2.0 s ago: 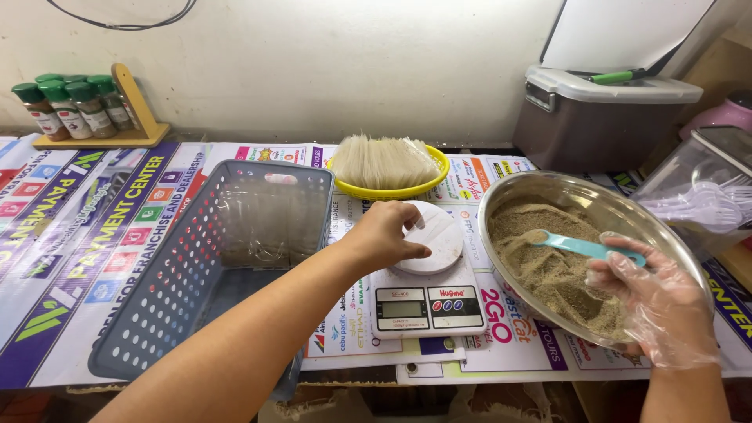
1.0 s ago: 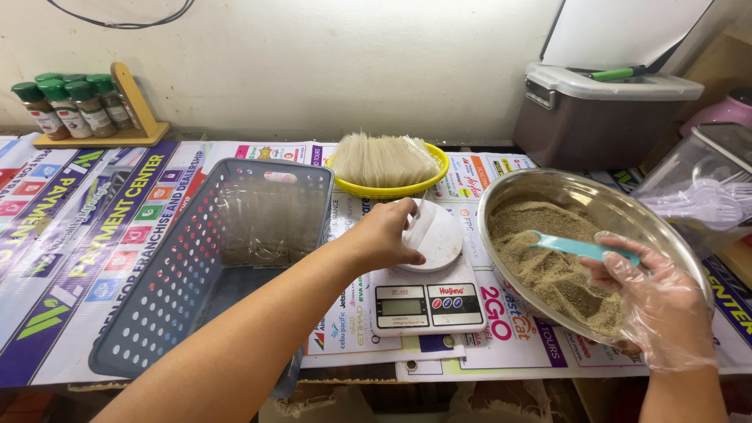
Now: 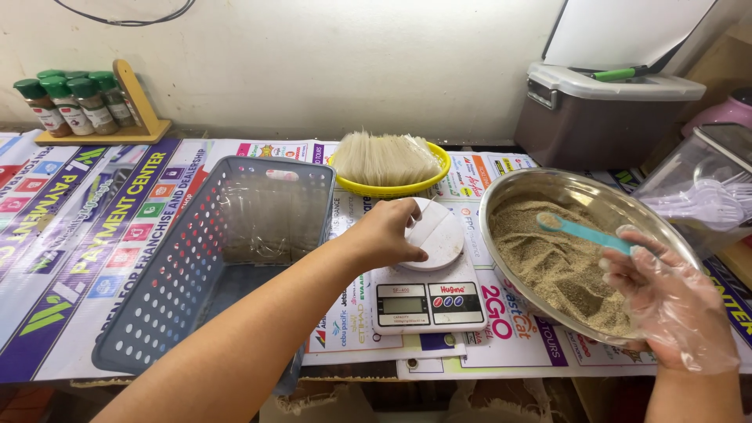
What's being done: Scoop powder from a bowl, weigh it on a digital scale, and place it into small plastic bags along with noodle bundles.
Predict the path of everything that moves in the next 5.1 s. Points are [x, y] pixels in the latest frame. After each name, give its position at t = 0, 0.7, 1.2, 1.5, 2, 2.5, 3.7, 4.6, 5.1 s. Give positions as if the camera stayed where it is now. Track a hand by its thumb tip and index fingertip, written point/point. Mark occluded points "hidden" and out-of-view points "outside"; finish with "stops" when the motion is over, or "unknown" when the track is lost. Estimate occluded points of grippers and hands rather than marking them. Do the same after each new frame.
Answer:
teal measuring spoon: [591, 235] [494, 209] [492, 218] [567, 233] [577, 248] [575, 251] [574, 251] stops
small clear plastic bag: [427, 226] [427, 226] [427, 225] [422, 222] [404, 223] [411, 219] [417, 225] stops
left hand: [427, 263]/[417, 225] [426, 263]/[417, 226] [426, 263]/[416, 226] [432, 251]/[416, 226] [409, 237]/[402, 227] [394, 225]/[399, 219] [395, 226]/[396, 236] [399, 227]/[404, 240] [402, 230]/[410, 238]
right hand: [634, 258]/[622, 237] [519, 222]/[517, 200] [521, 243]/[519, 221] [590, 252]/[593, 228] [602, 263]/[601, 242] [601, 265]/[599, 243] [601, 265]/[599, 244] [594, 266]/[593, 243] [593, 266]/[591, 246]

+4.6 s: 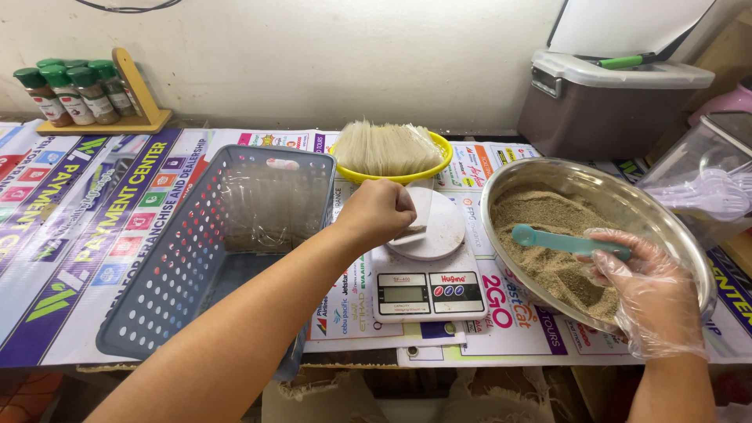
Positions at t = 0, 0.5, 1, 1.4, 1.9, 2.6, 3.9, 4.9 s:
small clear plastic bag: [415, 215] [414, 216] [418, 215] [425, 217] [420, 216] [415, 222] [416, 214] [417, 197]
left hand: [399, 217]/[405, 229] [403, 219]/[410, 227] [407, 227]/[406, 228] [412, 202]/[417, 209] [409, 207]/[413, 217] [412, 213]/[403, 219] [381, 202]/[385, 192] [409, 173]/[399, 181]

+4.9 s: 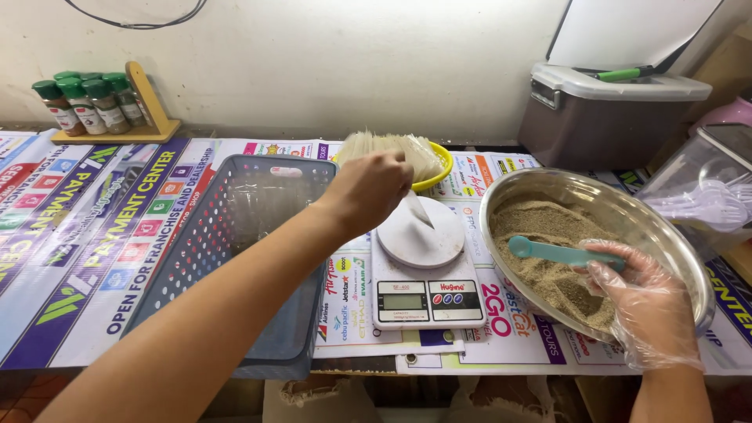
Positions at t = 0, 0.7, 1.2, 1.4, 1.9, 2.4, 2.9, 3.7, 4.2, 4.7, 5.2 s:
teal measuring spoon: [566, 255] [564, 256] [566, 255] [566, 256] [566, 256] [566, 256] [566, 260] [558, 265] stops
small clear plastic bag: [415, 206] [276, 201] [295, 227] [305, 243] [306, 238] hidden hidden hidden hidden hidden hidden
left hand: [407, 182]/[398, 190] [269, 177]/[279, 180] [302, 210]/[310, 198] [311, 242]/[313, 242] [307, 275]/[323, 256] [286, 281]/[277, 278] [282, 269]/[280, 264] [290, 266]/[267, 258] [280, 268]/[268, 260] [285, 271]/[277, 269] [291, 273]/[284, 273]
right hand: [589, 267]/[586, 245] [589, 269]/[587, 246] [590, 269]/[590, 246] [591, 267]/[588, 245] [591, 268]/[589, 246] [590, 269]/[587, 247] [589, 273]/[584, 251] [579, 279]/[574, 253] [567, 283]/[557, 263] stops

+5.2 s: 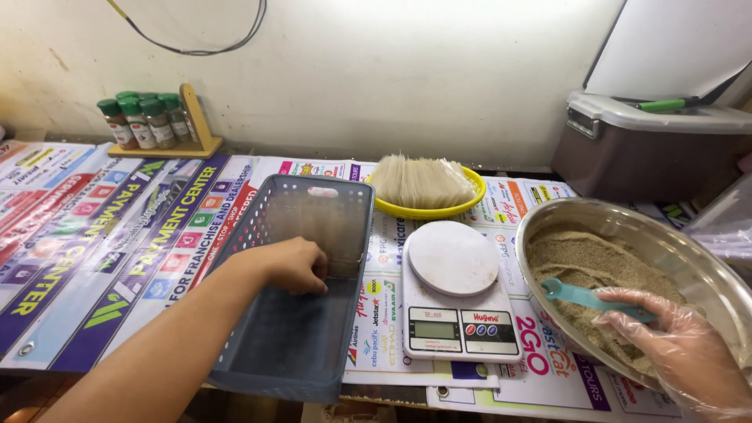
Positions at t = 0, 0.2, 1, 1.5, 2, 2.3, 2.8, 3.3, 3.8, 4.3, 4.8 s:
left hand: [322, 291]/[315, 290] [309, 286]/[301, 289] [303, 283]/[301, 285] [314, 287]/[298, 287] [318, 291]/[296, 289] [316, 293]/[292, 293] [419, 248]/[413, 226] [404, 233]/[403, 214] [431, 197]/[410, 189] [442, 200]/[426, 181] [440, 193]/[426, 202]

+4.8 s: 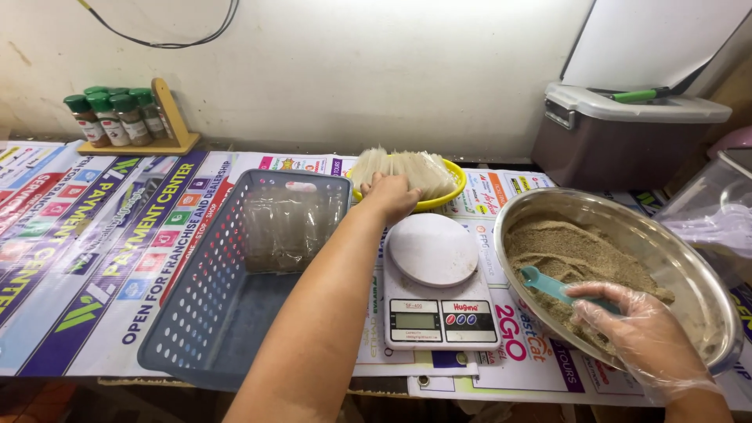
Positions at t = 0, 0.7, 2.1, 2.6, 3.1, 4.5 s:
small clear plastic bag: hidden hidden [389, 164] [378, 124] [491, 214] [469, 212]
left hand: [421, 187]/[407, 196] [412, 194]/[381, 163] [385, 144]/[392, 139] [365, 121]/[371, 114] [471, 194]/[469, 184] [454, 204]/[468, 186]

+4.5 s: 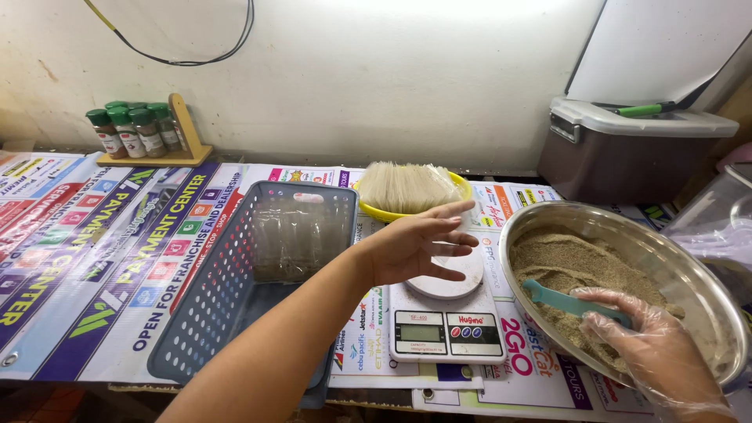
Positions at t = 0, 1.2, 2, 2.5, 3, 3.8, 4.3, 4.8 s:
teal measuring spoon: [576, 305] [586, 287] [574, 265] [552, 278] [498, 271] [501, 259] [527, 256] [607, 277]
small clear plastic bag: [475, 228] [475, 251] [466, 256] [461, 262] [460, 271] [450, 283] [465, 283] [487, 264]
left hand: [459, 221]/[474, 202] [476, 248]/[469, 246] [470, 283]/[469, 260] [470, 290]/[468, 272] [469, 299]/[465, 287] [480, 261]/[485, 287] [483, 287]/[477, 296] [477, 290]/[491, 276]
right hand: [589, 321]/[578, 302] [610, 309]/[600, 293] [603, 284]/[596, 270] [582, 294]/[572, 283] [528, 286]/[513, 271] [534, 246]/[527, 237] [563, 241]/[545, 238] [642, 269]/[633, 260]

